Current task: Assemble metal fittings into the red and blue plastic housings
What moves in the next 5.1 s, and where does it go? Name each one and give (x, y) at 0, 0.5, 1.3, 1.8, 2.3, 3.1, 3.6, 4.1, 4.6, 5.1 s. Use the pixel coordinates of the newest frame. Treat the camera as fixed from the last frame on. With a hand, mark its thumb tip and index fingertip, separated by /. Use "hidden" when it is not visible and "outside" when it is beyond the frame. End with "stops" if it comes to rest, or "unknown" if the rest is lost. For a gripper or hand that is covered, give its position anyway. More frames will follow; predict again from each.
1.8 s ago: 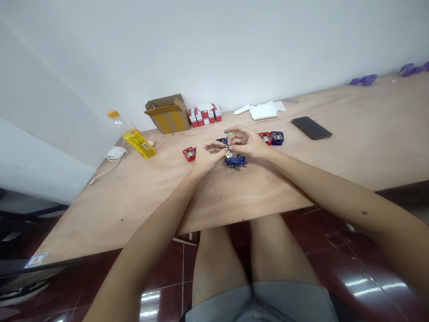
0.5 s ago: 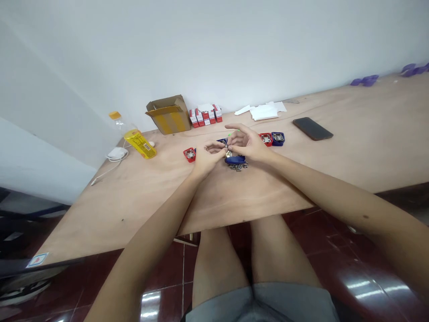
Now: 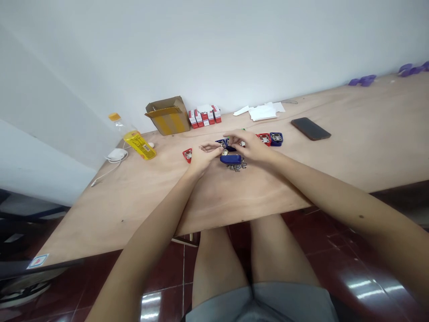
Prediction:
blue plastic housing with metal fitting: (231, 158) (230, 170) (233, 173) (231, 170) (210, 162) (211, 168) (216, 160) (212, 150) stops
blue plastic housing with metal fitting: hidden (198, 151) (198, 151) (198, 151) (198, 151) (198, 151) (198, 151) (198, 152) (198, 153) (222, 146)
left hand: (226, 148)/(221, 146) (230, 160)/(229, 157) (235, 162)/(215, 161) (232, 160)/(217, 159) (214, 149)/(213, 146) (214, 174)/(212, 164) (216, 165)/(218, 166) (212, 154)/(216, 157) (207, 159)/(200, 149) (227, 152)/(223, 137)
right hand: (233, 146)/(224, 138) (237, 158)/(229, 157) (232, 161)/(221, 153) (235, 159)/(224, 154) (229, 160)/(224, 161) (221, 168)/(228, 168) (226, 150)/(227, 156) (233, 137)/(238, 152) (230, 138)/(235, 152) (227, 146)/(237, 151)

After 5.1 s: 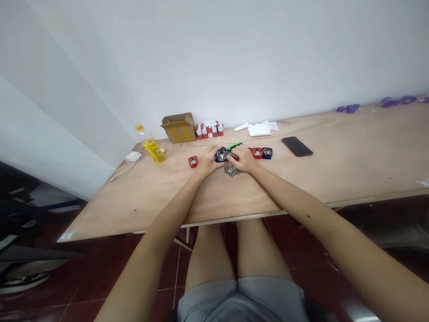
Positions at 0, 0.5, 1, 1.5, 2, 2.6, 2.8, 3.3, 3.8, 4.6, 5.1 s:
blue plastic housing with metal fitting: (221, 156) (221, 158) (227, 160) (229, 154) (233, 151) (228, 158) (227, 163) (221, 159) (223, 162) (230, 164) (229, 162)
left hand: (226, 161)/(223, 149) (229, 163)/(224, 151) (233, 166)/(230, 146) (234, 166)/(226, 151) (243, 178)/(234, 176) (226, 152)/(226, 144) (228, 153)/(229, 148) (219, 146)/(218, 146) (222, 148)/(222, 149) (231, 155)/(228, 151) (229, 153)/(227, 147)
right hand: (226, 156)/(234, 161) (224, 163)/(220, 151) (230, 150)/(228, 154) (238, 141)/(237, 147) (240, 139)/(240, 145) (233, 143)/(235, 150) (227, 149)/(228, 153) (239, 160)/(236, 164) (240, 160)/(236, 165) (229, 152)/(230, 155) (231, 152)/(226, 154)

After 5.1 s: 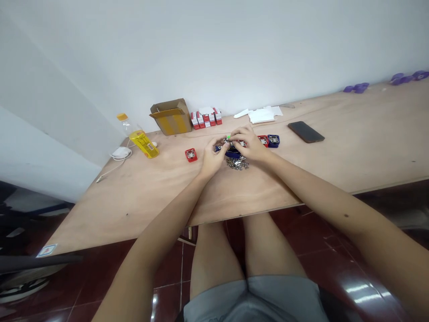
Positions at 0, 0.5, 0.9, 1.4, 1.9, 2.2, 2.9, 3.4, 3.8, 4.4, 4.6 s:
right hand: (233, 141)/(227, 143) (235, 139)/(228, 140) (235, 140)/(226, 140) (233, 140)/(225, 140) (230, 140)/(229, 143) (231, 144)/(230, 142) (230, 143)/(229, 143) (231, 142)/(229, 141) (232, 143)/(228, 136) (233, 141)/(228, 135) (238, 138)/(232, 132)

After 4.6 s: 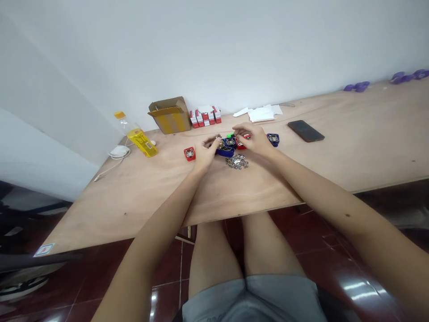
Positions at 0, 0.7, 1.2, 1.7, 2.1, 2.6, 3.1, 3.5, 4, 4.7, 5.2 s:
blue plastic housing with metal fitting: (225, 151) (225, 167) (227, 168) (229, 159) (237, 156) stops
left hand: (225, 138)/(222, 135) (230, 154)/(231, 155) (234, 157)/(234, 155) (231, 146)/(229, 144) (233, 146)/(231, 142) (231, 146)/(228, 143) stops
right hand: (238, 136)/(231, 130) (239, 160)/(237, 155) (233, 162)/(233, 154) (229, 149)/(230, 154) (229, 146)/(230, 149) (229, 146)/(229, 145) (229, 145)/(229, 146) (229, 146)/(229, 144) (230, 144)/(226, 143) (232, 142)/(226, 142) (228, 142)/(228, 147)

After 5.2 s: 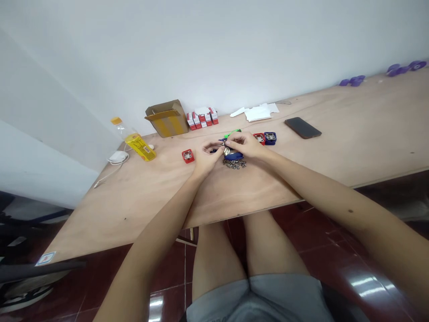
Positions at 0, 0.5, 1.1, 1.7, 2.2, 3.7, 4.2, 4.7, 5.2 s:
blue plastic housing with metal fitting: (233, 155) (233, 156) (230, 169) (230, 169) (222, 163) (200, 154) (197, 154) stops
red plastic housing with metal fitting: (188, 156) (188, 156) (188, 156) (188, 156) (188, 156) hidden (183, 156) (219, 145) (223, 147)
left hand: (228, 146)/(223, 144) (227, 147)/(222, 144) (232, 158)/(230, 155) (233, 159)/(224, 156) (223, 151)/(219, 147) (201, 158)/(203, 153) (191, 159)/(181, 148) (228, 149)/(221, 132) (230, 153)/(224, 135)
right hand: (225, 143)/(226, 147) (228, 140)/(228, 142) (233, 158)/(228, 154) (231, 161)/(226, 153) (235, 155)/(230, 155) (227, 164)/(226, 166) (220, 163)/(222, 163) (226, 152)/(218, 133) (229, 151)/(218, 139)

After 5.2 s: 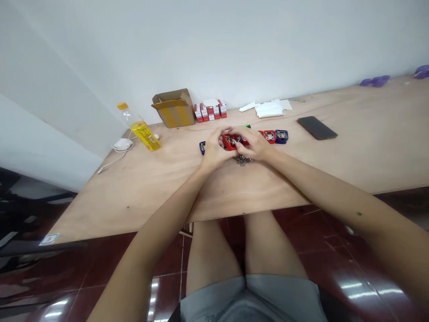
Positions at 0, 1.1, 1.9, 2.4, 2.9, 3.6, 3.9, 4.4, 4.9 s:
red plastic housing with metal fitting: (231, 142) (238, 151) (239, 147) stops
left hand: (237, 149)/(232, 130) (236, 140)/(234, 134) stops
right hand: (236, 146)/(226, 133) (234, 135)/(236, 140) (235, 137)/(232, 136) stops

